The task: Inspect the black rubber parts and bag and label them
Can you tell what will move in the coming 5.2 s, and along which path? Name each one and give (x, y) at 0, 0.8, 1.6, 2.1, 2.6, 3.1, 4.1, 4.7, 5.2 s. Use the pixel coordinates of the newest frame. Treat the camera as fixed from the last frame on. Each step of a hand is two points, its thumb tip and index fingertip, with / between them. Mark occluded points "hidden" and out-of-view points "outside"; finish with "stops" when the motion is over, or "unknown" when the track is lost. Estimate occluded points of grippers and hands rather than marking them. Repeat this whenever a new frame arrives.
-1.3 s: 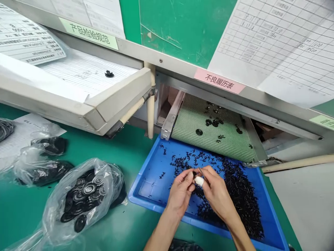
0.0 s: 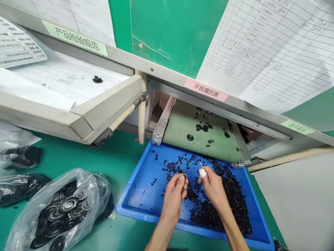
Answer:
thin trimming knife: (201, 166) (205, 181) (213, 203) (211, 206) (208, 162) hidden hidden hidden hidden
few small black rubber parts: (183, 177) (183, 176) (185, 180) (185, 180) (180, 178) (180, 182) (195, 186) (190, 183) (190, 184)
left hand: (185, 176)/(186, 179) (180, 175)/(184, 177) (189, 179)/(188, 176) (189, 179)/(187, 177) (184, 176)/(182, 175) (180, 176)/(183, 173) (194, 180)/(196, 182) (195, 183)/(194, 178) (194, 184)/(192, 180)
right hand: (203, 171)/(198, 172) (192, 176)/(181, 177) (202, 194)/(192, 183) (199, 193)/(192, 183) (210, 168)/(204, 165) (241, 134)/(237, 130) (204, 185)/(198, 185) (209, 201)/(199, 190) (208, 200)/(198, 191)

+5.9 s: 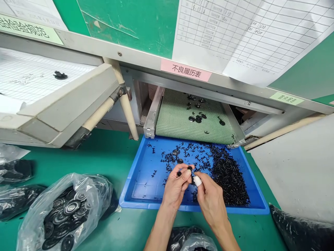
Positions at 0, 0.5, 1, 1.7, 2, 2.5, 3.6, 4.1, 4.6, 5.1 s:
thin trimming knife: hidden hidden (222, 191) outside outside outside outside outside outside (225, 212)
few small black rubber parts: (185, 171) (182, 171) (178, 173) hidden hidden hidden hidden hidden hidden hidden
small black rubber part: hidden hidden hidden hidden hidden hidden (220, 225) (222, 229) (217, 230) (209, 220)
left hand: (191, 171)/(187, 166) (186, 168)/(184, 166) (184, 168)/(184, 165) outside outside (195, 189)/(201, 185) (226, 235)/(213, 214) (228, 239)/(219, 226) (222, 241)/(216, 227) (212, 226)/(206, 217)
right hand: (200, 181)/(192, 174) (195, 179)/(187, 175) (228, 196)/(220, 191) (236, 245)/(223, 236) (236, 243)/(222, 233) (231, 242)/(224, 228) outside/(225, 232) outside/(225, 231) outside/(219, 233) (227, 220)/(217, 210)

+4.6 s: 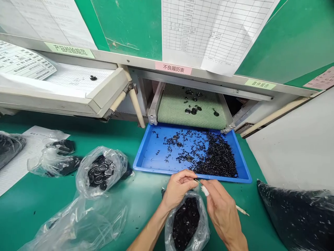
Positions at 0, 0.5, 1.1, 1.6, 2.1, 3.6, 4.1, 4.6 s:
thin trimming knife: (223, 198) (207, 174) (210, 212) (210, 212) (210, 212) hidden hidden hidden
left hand: (198, 184)/(196, 178) (194, 178)/(191, 175) (191, 229)/(192, 229) (176, 169)/(178, 172) (181, 145)/(182, 146) (185, 149)/(187, 150) unknown
right hand: (210, 192)/(198, 182) (209, 180)/(204, 176) (217, 199)/(211, 193) (192, 160)/(186, 158) (198, 149)/(195, 147) (195, 144)/(190, 143) (222, 113)/(219, 110) (209, 130)/(206, 129)

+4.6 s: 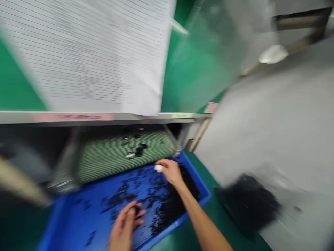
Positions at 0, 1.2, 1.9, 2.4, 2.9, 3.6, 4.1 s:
stack of black rubber discs: (135, 211) (117, 222) (110, 227) (107, 233) (118, 222) (114, 224) (113, 228)
black rubber disc: hidden (130, 159) (130, 159) (130, 159) (130, 159) (132, 161) (131, 198)
left hand: (139, 199)/(140, 198) (111, 217)/(120, 213) (113, 215)/(121, 208) (103, 219)/(113, 211) (118, 216)/(125, 214) (110, 217)/(118, 214) (115, 216)/(122, 214)
right hand: (154, 169)/(150, 169) (143, 148)/(141, 146) (133, 178)/(124, 180) (122, 185)/(118, 190) (130, 210)/(121, 212) (138, 153)/(129, 155) (132, 197)/(131, 193)

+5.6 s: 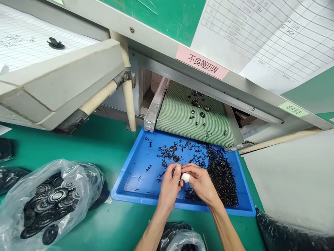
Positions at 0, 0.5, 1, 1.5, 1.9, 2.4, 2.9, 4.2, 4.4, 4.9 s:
stack of black rubber discs: (177, 174) (166, 171) (170, 174) (178, 173) (182, 174) (171, 172) (172, 176) (176, 176) stops
black ringed rubber disc: (173, 149) (173, 149) (173, 149) (173, 149) (173, 149) (173, 149) (182, 158) hidden hidden hidden
small black rubber disc: (202, 114) (202, 114) (202, 114) (202, 114) (202, 114) (202, 114) (202, 114) (202, 114) (206, 116) (192, 158)
left hand: (180, 165)/(183, 168) (164, 162)/(166, 161) (171, 162)/(170, 161) (186, 169)/(186, 171) (185, 169)/(186, 176) (169, 163)/(172, 165) (173, 163)/(173, 165) (178, 165)/(178, 162) (176, 164)/(176, 161) (180, 165)/(183, 163)
right hand: (184, 175)/(179, 173) (187, 160)/(178, 156) (186, 163)/(178, 160) (192, 178)/(182, 166) (190, 172)/(182, 171) (181, 153)/(174, 147) (184, 158)/(179, 153) (208, 123)/(203, 115) (201, 116)/(202, 116) (194, 157)/(190, 156)

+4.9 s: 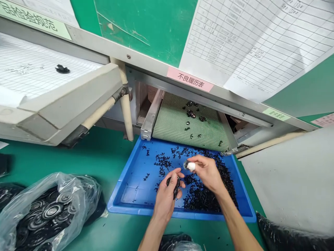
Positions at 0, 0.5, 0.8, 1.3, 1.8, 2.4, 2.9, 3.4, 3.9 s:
small black rubber disc: (202, 119) (202, 119) (203, 119) (203, 119) (201, 134) hidden hidden hidden hidden
right hand: (189, 164)/(186, 163) (196, 131)/(190, 124) (194, 125)/(189, 125) (205, 121)/(200, 118) (203, 135)/(200, 131) (195, 149)/(188, 146) (195, 120)/(194, 118) (196, 146)/(192, 143) (190, 164)/(181, 165)

